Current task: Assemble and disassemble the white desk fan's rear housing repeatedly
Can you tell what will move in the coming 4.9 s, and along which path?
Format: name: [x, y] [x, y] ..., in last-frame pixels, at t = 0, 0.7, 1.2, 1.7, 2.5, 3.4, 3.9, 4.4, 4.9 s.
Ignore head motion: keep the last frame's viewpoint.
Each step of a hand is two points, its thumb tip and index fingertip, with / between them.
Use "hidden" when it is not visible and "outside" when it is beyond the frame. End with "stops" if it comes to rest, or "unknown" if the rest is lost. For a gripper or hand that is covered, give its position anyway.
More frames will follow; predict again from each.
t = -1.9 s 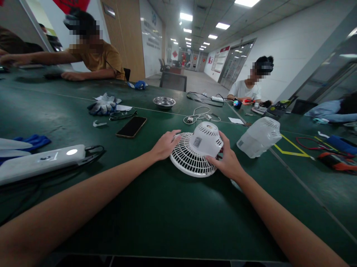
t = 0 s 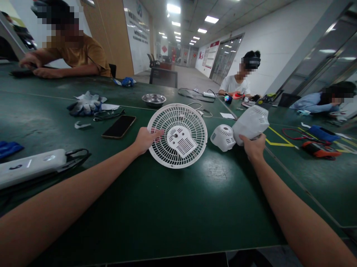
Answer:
white fan grille with motor: [178, 136] [179, 136] [179, 136] [178, 136] [180, 136] [184, 149] [178, 153] [179, 154] [177, 159]
white vented motor housing: [223, 138] [230, 135] [238, 139] stops
white vented motor housing: [255, 121] [257, 112] [263, 118] [241, 125] [212, 134] [208, 130] [208, 130] [207, 130] [192, 133]
white vented motor housing: [245, 128] [246, 121] [252, 126] stops
white vented motor housing: [238, 136] [237, 128] [245, 133] stops
right hand: [240, 135]/[256, 132] [237, 132]/[254, 127] [253, 129]/[269, 125] unknown

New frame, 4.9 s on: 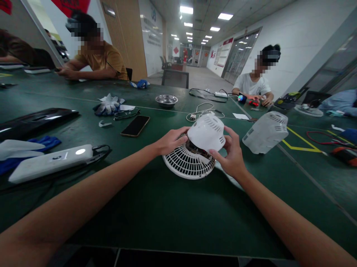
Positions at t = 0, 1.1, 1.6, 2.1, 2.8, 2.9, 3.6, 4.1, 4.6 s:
white fan grille with motor: [189, 159] [187, 167] [187, 165] [192, 165] [192, 155] [193, 153] [200, 142] [194, 143] [188, 139]
white vented motor housing: [207, 133] [201, 145] [201, 145] [201, 145] [205, 137] [206, 136] [209, 143] [235, 133] [237, 139]
left hand: [190, 136]/[196, 131] [192, 157]/[195, 141] [190, 154]/[199, 131] [196, 165]/[203, 127] [192, 144]/[192, 123] [179, 129]/[178, 123] [182, 131]/[182, 134] [181, 132]/[179, 136] [176, 132]/[175, 134]
right hand: [209, 151]/[222, 127] [203, 160]/[209, 130] [201, 164]/[212, 129] [207, 164]/[210, 133] [211, 154]/[218, 127] [214, 150]/[221, 126] [214, 142]/[203, 147] [230, 141]/[243, 128] [251, 136]/[264, 125]

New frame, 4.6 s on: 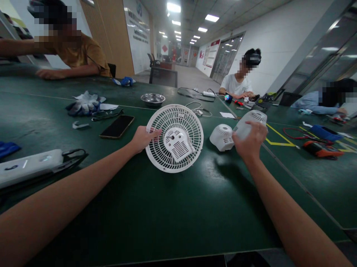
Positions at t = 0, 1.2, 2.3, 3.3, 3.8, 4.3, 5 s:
white fan grille with motor: [175, 139] [176, 139] [177, 138] [179, 141] [185, 144] [174, 155] [175, 156]
white vented motor housing: hidden [224, 132] [241, 131] stops
white vented motor housing: [223, 137] [218, 139] [234, 139] stops
white vented motor housing: [253, 124] [240, 117] [265, 115] [199, 129] [199, 129] [199, 129] [207, 133]
white vented motor housing: [242, 131] [230, 125] [250, 125] stops
left hand: [162, 131]/[160, 133] [162, 131]/[160, 134] [162, 131]/[161, 134] [157, 122]/[157, 132] [150, 122]/[162, 135] [164, 131]/[166, 136] [165, 133]/[164, 138]
right hand: [235, 133]/[245, 123] [227, 132]/[246, 124] [253, 127]/[276, 119] [198, 143]/[193, 139] [201, 148]/[197, 139] [185, 160]/[194, 137] [216, 133]/[217, 132]

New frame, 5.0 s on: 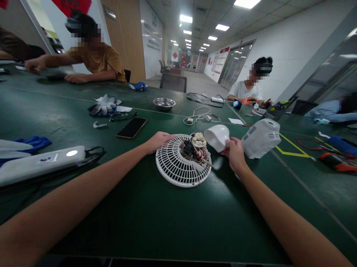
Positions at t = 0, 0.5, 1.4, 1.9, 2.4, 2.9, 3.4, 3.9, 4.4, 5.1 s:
white fan grille with motor: [184, 159] [183, 160] [181, 174] [182, 174] [181, 174] [181, 174] [189, 170] [191, 170] [190, 170] [190, 157]
white vented motor housing: [217, 138] [202, 140] [198, 149] [198, 150] [198, 150] [197, 150] [197, 148] [198, 149] [197, 150] [205, 141]
left hand: [176, 136]/[175, 141] [179, 134]/[182, 133] [187, 164]/[193, 147] [187, 164]/[195, 144] [187, 165]/[199, 141] [185, 166]/[199, 142] [186, 169]/[199, 124] [190, 168]/[200, 132] [189, 170]/[199, 134] [177, 131]/[179, 135]
right hand: [226, 138]/[226, 137] [210, 153]/[219, 133] [203, 167]/[206, 137] [202, 166]/[204, 136] [199, 166]/[205, 134] [194, 165]/[204, 133] [202, 168]/[206, 137] [204, 168]/[205, 138] [200, 170]/[203, 139] [204, 158]/[217, 131]

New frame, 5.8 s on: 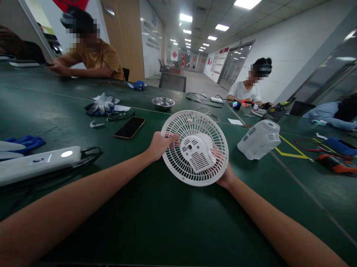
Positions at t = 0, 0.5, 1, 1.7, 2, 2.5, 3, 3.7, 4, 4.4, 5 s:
white fan grille with motor: [195, 148] [186, 141] [183, 139] [183, 139] [183, 139] [185, 140] [184, 139] [184, 139] [185, 139] [186, 140] [189, 146]
white vented motor housing: [258, 140] [258, 140] [258, 140] [257, 129] [249, 131] [266, 135] stops
white vented motor housing: [247, 147] [248, 147] [250, 148] [244, 136] [240, 138] [256, 142] stops
white vented motor housing: [206, 148] [230, 143] [231, 145] [231, 145] [231, 144] [247, 147] stops
white vented motor housing: [268, 134] [268, 134] [268, 134] [271, 121] [258, 124] [278, 128] [278, 127] [280, 122] [238, 126] [219, 139] [215, 137]
left hand: [179, 134]/[178, 138] [173, 132]/[171, 134] [170, 132]/[170, 133] [171, 131]/[170, 133] [171, 132]/[170, 133] [171, 132]/[170, 133] [171, 131]/[170, 133] [171, 131]/[170, 134] [171, 131]/[170, 133] [172, 130]/[170, 133] [173, 129]/[168, 136]
right hand: [211, 147]/[204, 142] [228, 148]/[237, 135] [253, 143]/[276, 136] [241, 137]/[262, 136] [239, 139]/[256, 137] [261, 138]/[280, 135] [264, 137]/[282, 134] [263, 138]/[290, 130] [235, 142]/[250, 131] [213, 150]/[221, 144] [202, 154]/[191, 151]

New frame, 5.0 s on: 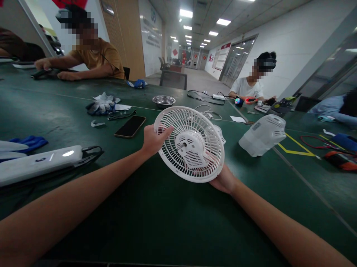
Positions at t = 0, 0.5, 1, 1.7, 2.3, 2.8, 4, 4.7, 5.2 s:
white fan grille with motor: [190, 145] [197, 151] [184, 159] [185, 160] [182, 163] [181, 174] [181, 173] [188, 169] [191, 169]
white vented motor housing: [219, 136] [219, 136] [219, 136] [217, 136] [197, 144] [197, 150] stops
left hand: [173, 128]/[168, 135] [165, 120]/[173, 137] [178, 136]/[178, 140] [178, 136]/[177, 141] [187, 144]/[192, 136] [187, 165]/[196, 143] [186, 163]/[193, 146] [187, 165]/[197, 125] [193, 169]/[200, 124]
right hand: [203, 153]/[192, 150] [214, 151]/[217, 137] [210, 152]/[211, 138] [230, 136]/[221, 135] [203, 161]/[211, 135] [201, 166]/[208, 136] [198, 164]/[204, 136] [199, 166]/[209, 134] [204, 170]/[207, 135]

